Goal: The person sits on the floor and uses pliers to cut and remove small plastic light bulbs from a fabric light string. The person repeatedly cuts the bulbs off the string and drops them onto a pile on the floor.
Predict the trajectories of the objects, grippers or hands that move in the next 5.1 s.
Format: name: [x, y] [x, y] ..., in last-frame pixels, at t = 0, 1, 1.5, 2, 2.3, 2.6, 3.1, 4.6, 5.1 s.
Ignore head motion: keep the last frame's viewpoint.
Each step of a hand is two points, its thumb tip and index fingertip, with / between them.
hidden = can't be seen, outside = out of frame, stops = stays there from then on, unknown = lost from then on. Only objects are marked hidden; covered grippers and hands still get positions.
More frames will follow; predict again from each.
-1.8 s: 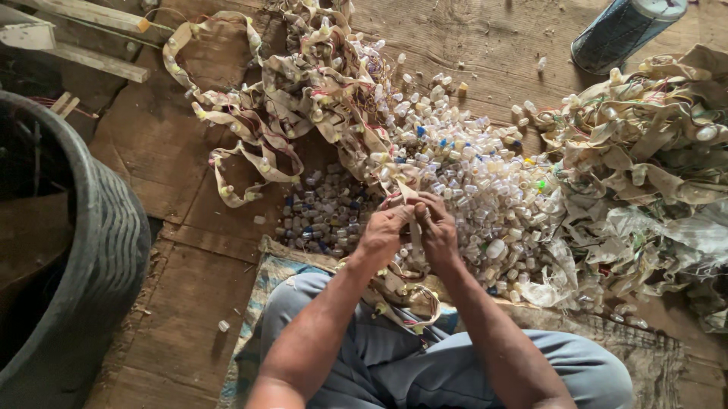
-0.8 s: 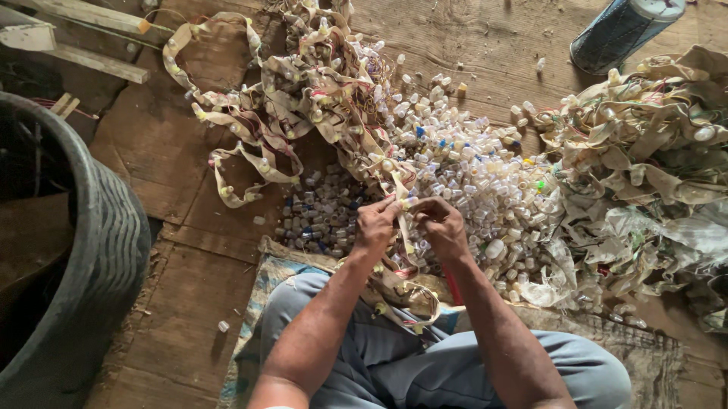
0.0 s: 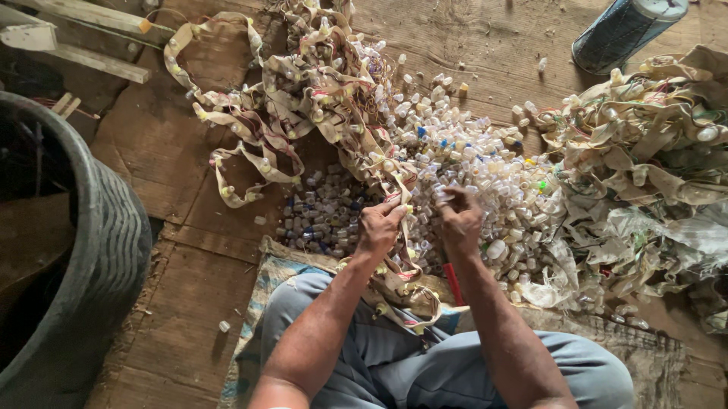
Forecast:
beige fabric light string: [344, 125] [345, 128] [345, 129] [345, 131] [349, 129] [350, 130] [334, 117] [360, 134] [357, 126]
left hand: [404, 208]/[405, 198] [399, 205]/[398, 212] [397, 205]/[396, 208] [397, 205]/[394, 208] [409, 221]/[405, 223] [405, 224]/[402, 226] [401, 303]/[405, 295] [423, 227]/[430, 242] [418, 204]/[421, 217]
right hand: [444, 201]/[445, 192] [407, 214]/[405, 211] [409, 222]/[407, 212] [417, 213]/[415, 208] [421, 206]/[429, 186] [419, 184]/[414, 185] [428, 149]/[433, 152] [433, 228]/[429, 223] [429, 217]/[423, 222]

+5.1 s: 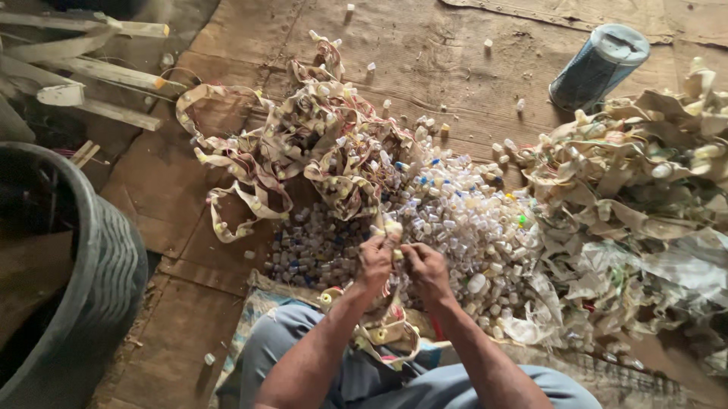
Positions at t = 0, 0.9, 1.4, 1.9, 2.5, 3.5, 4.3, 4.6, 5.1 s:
left hand: [393, 236]/[398, 249] [402, 239]/[404, 239] [404, 243]/[410, 247] [406, 246]/[409, 262] [392, 238]/[399, 246] [395, 240]/[394, 245] [406, 248]/[404, 267] [394, 241]/[395, 260] [395, 242]/[402, 255]
right hand: [405, 249]/[400, 254] [410, 245]/[410, 246] [439, 243]/[433, 229] [417, 241]/[409, 245] [404, 254]/[398, 241] [411, 256]/[406, 249] [419, 241]/[416, 245] [409, 250]/[408, 246] [407, 252]/[410, 241]

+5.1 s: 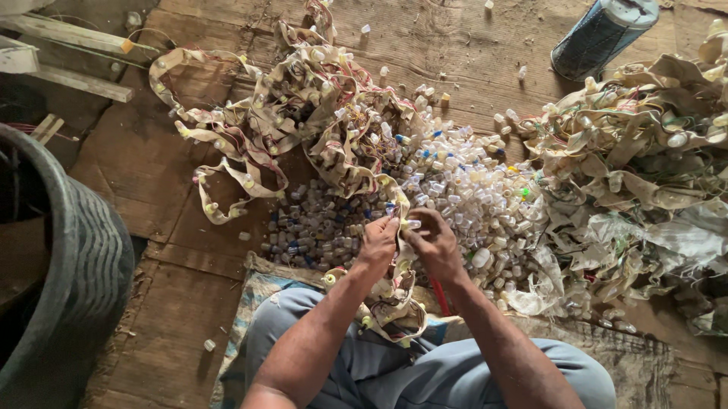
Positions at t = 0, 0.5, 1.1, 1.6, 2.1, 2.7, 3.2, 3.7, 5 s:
small clear plastic bulb: [414, 224] [444, 206] hidden hidden hidden hidden hidden hidden hidden
left hand: [397, 219]/[404, 233] [396, 218]/[401, 232] [408, 218]/[417, 227] [405, 217]/[413, 226] [403, 216]/[412, 221] [418, 242]/[415, 246] [382, 202]/[398, 206] [408, 221]/[408, 231] [397, 216]/[397, 236]
right hand: [411, 231]/[413, 219] [440, 224]/[441, 198] [423, 219]/[415, 217] [413, 229]/[413, 226] [417, 225]/[414, 223] [438, 213]/[441, 192] [420, 224]/[408, 223] [421, 221]/[417, 223] [434, 220]/[442, 201]

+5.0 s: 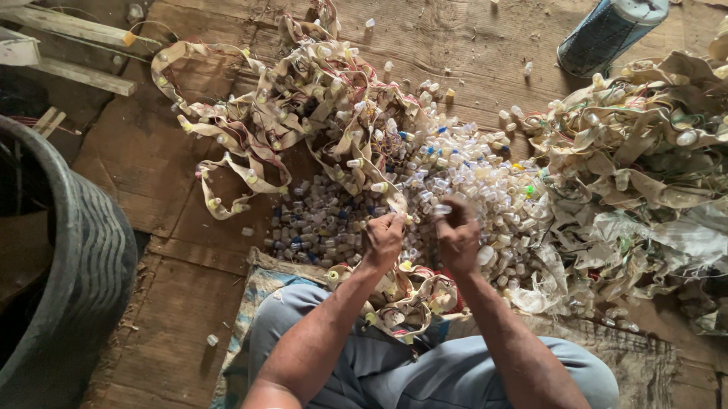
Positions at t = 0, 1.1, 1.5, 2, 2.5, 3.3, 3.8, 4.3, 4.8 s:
beige fabric light string: [350, 132] [354, 133] [355, 132] [357, 132] [358, 131] [336, 144] [323, 160] [332, 154] [342, 133]
small clear plastic bulb: hidden hidden [414, 216] [418, 217] [449, 204] hidden hidden hidden hidden
left hand: [400, 213]/[399, 233] [405, 215]/[414, 226] [400, 216]/[409, 223] [405, 218]/[406, 222] [401, 211]/[401, 228] [354, 185]/[351, 192] [345, 255]/[339, 254] [301, 215]/[302, 218] [328, 212]/[337, 216]
right hand: [436, 217]/[444, 198] [422, 227]/[416, 220] [422, 220]/[418, 222] [421, 224]/[418, 219] [437, 211]/[451, 193] [425, 222]/[429, 204] [369, 333]/[375, 291] [439, 269]/[424, 254] [370, 252]/[364, 228]

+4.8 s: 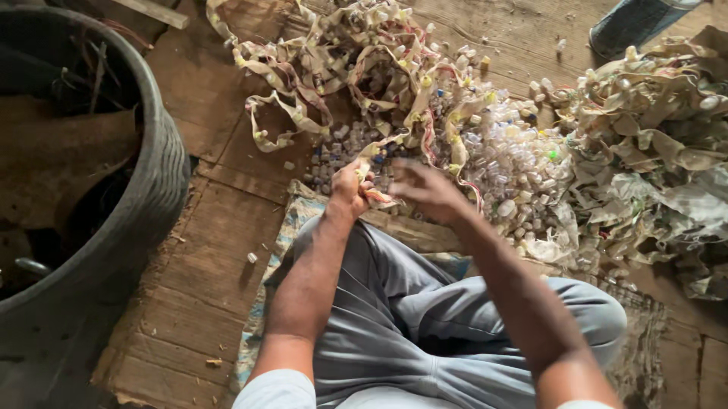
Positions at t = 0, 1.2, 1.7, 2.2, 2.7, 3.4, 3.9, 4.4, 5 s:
red-handled pliers: hidden [464, 234] [483, 199] [426, 217] [430, 207] [427, 203] [427, 201] [432, 216] [431, 208]
left hand: [357, 160]/[364, 164] [393, 167]/[400, 168] [397, 158]/[396, 160] [389, 154]/[387, 161] [393, 157]/[392, 163] [406, 156]/[396, 168] [405, 157]/[395, 173] [404, 158]/[396, 172] [373, 145]/[378, 145]
right hand: [401, 180]/[395, 164] [457, 226]/[468, 222] [474, 220]/[476, 216] [427, 244]/[429, 236] [434, 234]/[437, 219] [436, 231]/[438, 220] [437, 231]/[439, 221] [426, 230]/[429, 227] [431, 220]/[424, 219]

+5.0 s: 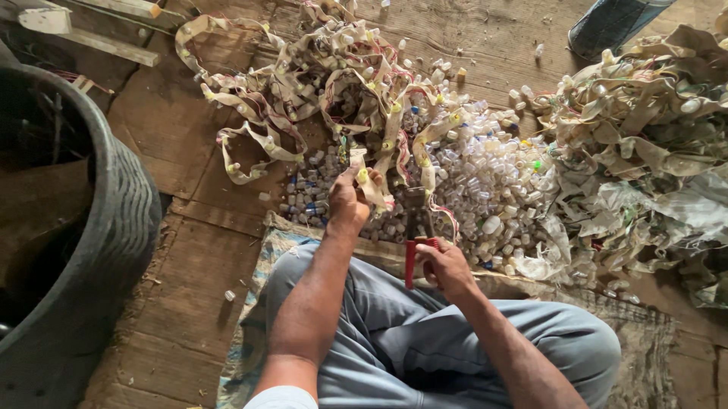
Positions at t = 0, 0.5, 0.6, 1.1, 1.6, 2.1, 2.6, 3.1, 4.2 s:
red-handled pliers: [417, 233] [429, 204] [428, 194] [442, 189] [442, 192] [460, 185] [434, 204] [402, 211] [427, 209]
left hand: [357, 167]/[363, 166] [391, 190]/[389, 172] [392, 190]/[393, 172] [421, 208]/[410, 193] [424, 221]/[425, 196] [423, 215]/[426, 204] [402, 187]/[400, 183] [377, 170]/[375, 171] [369, 164]/[374, 162]
right hand: [419, 244]/[413, 242] [403, 223]/[425, 200] [408, 219]/[425, 195] [427, 214]/[434, 197] [428, 214]/[437, 199] [441, 204]/[452, 196] [428, 220]/[432, 207] [409, 243]/[408, 231] [419, 224]/[421, 234]

